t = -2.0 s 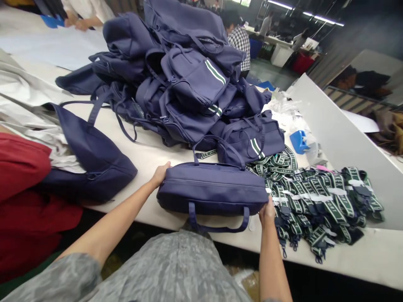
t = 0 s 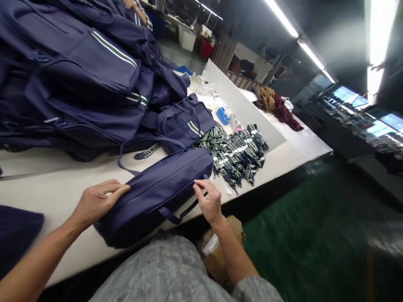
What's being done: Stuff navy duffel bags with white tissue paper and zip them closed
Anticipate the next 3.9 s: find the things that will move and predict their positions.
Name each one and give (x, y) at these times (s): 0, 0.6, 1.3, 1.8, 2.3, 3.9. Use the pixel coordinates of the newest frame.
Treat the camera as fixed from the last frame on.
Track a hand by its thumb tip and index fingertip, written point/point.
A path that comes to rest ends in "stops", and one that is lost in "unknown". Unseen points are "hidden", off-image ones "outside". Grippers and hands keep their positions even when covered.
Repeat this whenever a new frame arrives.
navy duffel bag: (154, 195) (163, 193) (169, 187) (175, 184) (172, 185) (153, 206)
left hand: (129, 184)/(129, 190) (104, 227)/(94, 225) (105, 223)/(101, 237) (148, 189)/(149, 199) (135, 207)/(126, 206) (127, 251)/(103, 239)
right hand: (196, 188)/(193, 184) (160, 172)/(156, 172) (156, 173)/(152, 171) (159, 173)/(153, 172) (166, 175)/(158, 177) (126, 221)/(127, 224)

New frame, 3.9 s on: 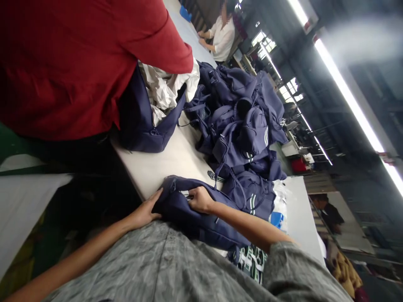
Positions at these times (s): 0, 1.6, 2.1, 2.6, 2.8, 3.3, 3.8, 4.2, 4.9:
navy duffel bag: (201, 214) (212, 218) (216, 227) (216, 222) (218, 225) (220, 219) (230, 227) (228, 232) (224, 227)
left hand: (162, 214)/(164, 190) (197, 186)/(191, 196) (201, 195)/(200, 199) (198, 193)/(194, 198) (200, 193)/(196, 196) (212, 192)/(207, 191) (216, 197)/(214, 200) (215, 200)/(213, 203) (221, 205)/(214, 199)
right hand: (190, 202)/(187, 204) (200, 202)/(197, 201) unknown

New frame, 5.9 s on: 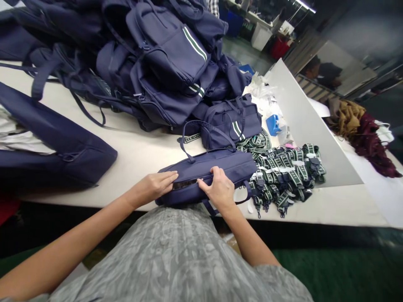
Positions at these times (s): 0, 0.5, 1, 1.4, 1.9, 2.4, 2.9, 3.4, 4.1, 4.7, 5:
navy duffel bag: (205, 177) (201, 175) (208, 173) (210, 171) (210, 174) (211, 172) (207, 169) (204, 175) (203, 174) (199, 172) (198, 171)
left hand: (173, 183)/(179, 177) (185, 200)/(186, 180) (180, 174)/(186, 172) (185, 186)/(184, 177) (179, 183)/(181, 189) (179, 187)/(174, 188) (181, 184)/(173, 190) (165, 206)/(167, 195) (172, 194)/(164, 193) (174, 186)/(167, 193) (139, 175)/(138, 171)
right hand: (202, 178)/(211, 173) (206, 169)/(209, 169) (218, 163)/(215, 164) (221, 165)/(218, 165) (221, 165)/(215, 166) (224, 157)/(221, 157) (221, 155)/(218, 153) (222, 159)/(220, 157) (220, 155)/(218, 154) (221, 156)/(218, 154) (196, 165)/(193, 166)

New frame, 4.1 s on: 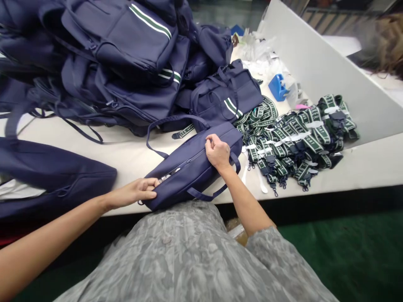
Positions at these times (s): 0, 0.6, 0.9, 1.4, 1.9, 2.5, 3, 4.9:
navy duffel bag: (192, 166) (187, 165) (176, 165) (176, 170) (179, 170) (176, 172) (176, 175) (173, 175)
left hand: (159, 194)/(154, 193) (159, 186)/(157, 194) (122, 183)/(125, 178) (133, 194)/(136, 182) (133, 192)/(137, 186) (136, 195)/(138, 190) (137, 199)/(136, 189) (131, 197)/(140, 186)
right hand: (208, 141)/(206, 140) (209, 141)/(207, 140) (170, 159)/(170, 161) (152, 188)/(144, 189) (173, 166)/(179, 159) (178, 163)/(183, 164) (185, 161)/(193, 163) (127, 192)/(138, 194)

